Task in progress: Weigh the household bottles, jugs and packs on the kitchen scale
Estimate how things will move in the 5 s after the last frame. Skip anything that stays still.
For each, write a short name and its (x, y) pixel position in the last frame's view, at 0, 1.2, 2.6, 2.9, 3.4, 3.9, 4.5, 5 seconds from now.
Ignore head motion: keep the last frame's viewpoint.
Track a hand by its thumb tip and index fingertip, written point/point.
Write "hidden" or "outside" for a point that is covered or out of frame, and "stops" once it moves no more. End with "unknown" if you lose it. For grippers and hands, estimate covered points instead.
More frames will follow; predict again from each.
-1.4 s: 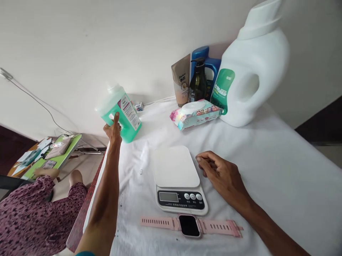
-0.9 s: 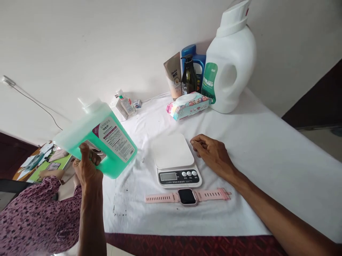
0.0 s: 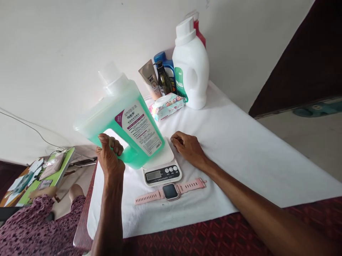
jug of green liquid: (127, 124) (135, 120) stops
left hand: (100, 128)/(110, 148) (107, 145)/(118, 150) (124, 147)/(123, 157) (125, 147)/(124, 158) (128, 148)/(129, 156) (130, 148)/(127, 158) (129, 148)/(127, 158) (86, 146)/(96, 160)

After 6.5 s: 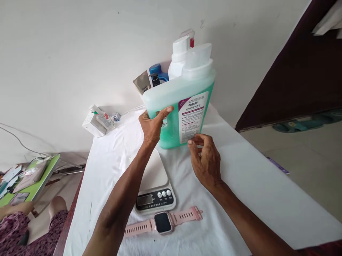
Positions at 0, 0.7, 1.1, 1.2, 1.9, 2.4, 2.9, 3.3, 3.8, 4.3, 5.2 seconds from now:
white cardboard box: (95, 124) (91, 122) (92, 128) (92, 130) (101, 150) (134, 154) (137, 152) (137, 152) (135, 154) (119, 145) (133, 110)
left hand: (171, 103)/(160, 118) (101, 124)/(83, 127) unknown
right hand: (190, 140)/(193, 137) (178, 147)/(183, 145) (178, 147)/(184, 145) (178, 147)/(184, 145) (177, 149)/(181, 145) (178, 149)/(181, 146) (179, 149)/(181, 146) (179, 149)/(181, 146) (180, 149)/(181, 145) (180, 147)/(182, 144) (180, 146)/(184, 144)

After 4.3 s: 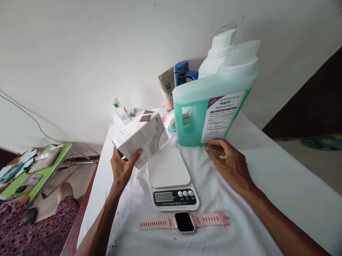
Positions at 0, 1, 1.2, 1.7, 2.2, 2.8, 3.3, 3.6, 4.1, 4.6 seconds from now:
white cardboard box: (142, 138) (152, 106) stops
small clear bottle with white cap: (121, 112) (121, 112) (121, 112) (121, 112) (126, 138) (162, 151) stops
left hand: (140, 149)/(127, 145) (148, 113)/(139, 112) (130, 113)/(117, 113) (129, 116)/(121, 115) (141, 143)/(135, 142) (178, 164)/(165, 152) (121, 154)/(133, 151) (121, 157)/(132, 156) (124, 157)/(134, 157) (138, 161)/(143, 159)

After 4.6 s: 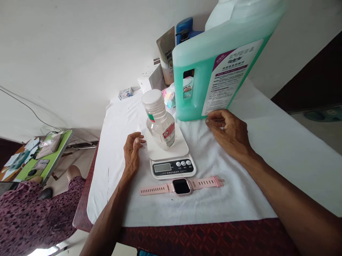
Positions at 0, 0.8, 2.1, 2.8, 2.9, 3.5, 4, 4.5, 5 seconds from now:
small clear bottle with white cap: (160, 122) (160, 122) (157, 91) stops
small blue and white printed pack: (126, 93) (126, 93) (126, 93) (126, 93) (128, 91) (131, 106) (164, 139) stops
left hand: (136, 137)/(141, 135) (162, 143)/(149, 128) (166, 101)/(157, 98) (135, 94)/(119, 91) (135, 94)/(121, 92) (137, 112)/(125, 103) (169, 155)/(157, 126) (128, 130)/(134, 129) (133, 131)/(139, 132)

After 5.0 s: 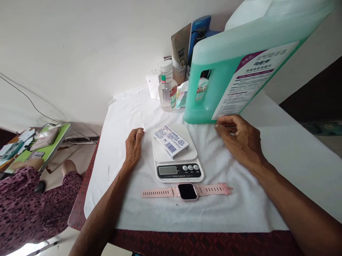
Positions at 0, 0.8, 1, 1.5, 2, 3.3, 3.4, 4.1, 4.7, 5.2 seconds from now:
white cardboard box: (153, 83) (153, 83) (153, 83) (153, 83) (153, 83) (153, 83) (153, 83) (157, 73) (143, 88) (141, 113)
small blue and white printed pack: (171, 141) (171, 141) (171, 141) (171, 141) (171, 139) (235, 138) stops
left hand: (139, 129)/(144, 131) (148, 134)/(148, 134) (148, 135)/(148, 134) (174, 149)/(161, 128) (177, 150)/(161, 126) (214, 130)/(204, 117) (188, 115)/(182, 110) (167, 82)/(158, 78) (143, 90)/(132, 89) (133, 124)/(120, 115)
right hand: (216, 126)/(216, 123) (217, 127)/(216, 124) (217, 127)/(217, 124) (218, 126)/(218, 123) (218, 125)/(218, 123) (248, 116)/(242, 122) (247, 115)/(242, 122) (242, 116)/(242, 121) (243, 116)/(241, 122) (244, 118)/(242, 122)

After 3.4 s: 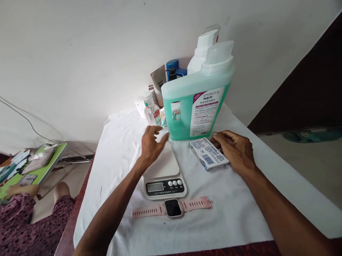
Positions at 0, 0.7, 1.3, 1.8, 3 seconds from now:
white cardboard box: (141, 106) (145, 98) (134, 110) (130, 134) (158, 141)
left hand: (169, 135)/(163, 130) (153, 106)/(146, 102) (133, 113)/(124, 112) (121, 145)/(110, 138) (119, 152)/(130, 153)

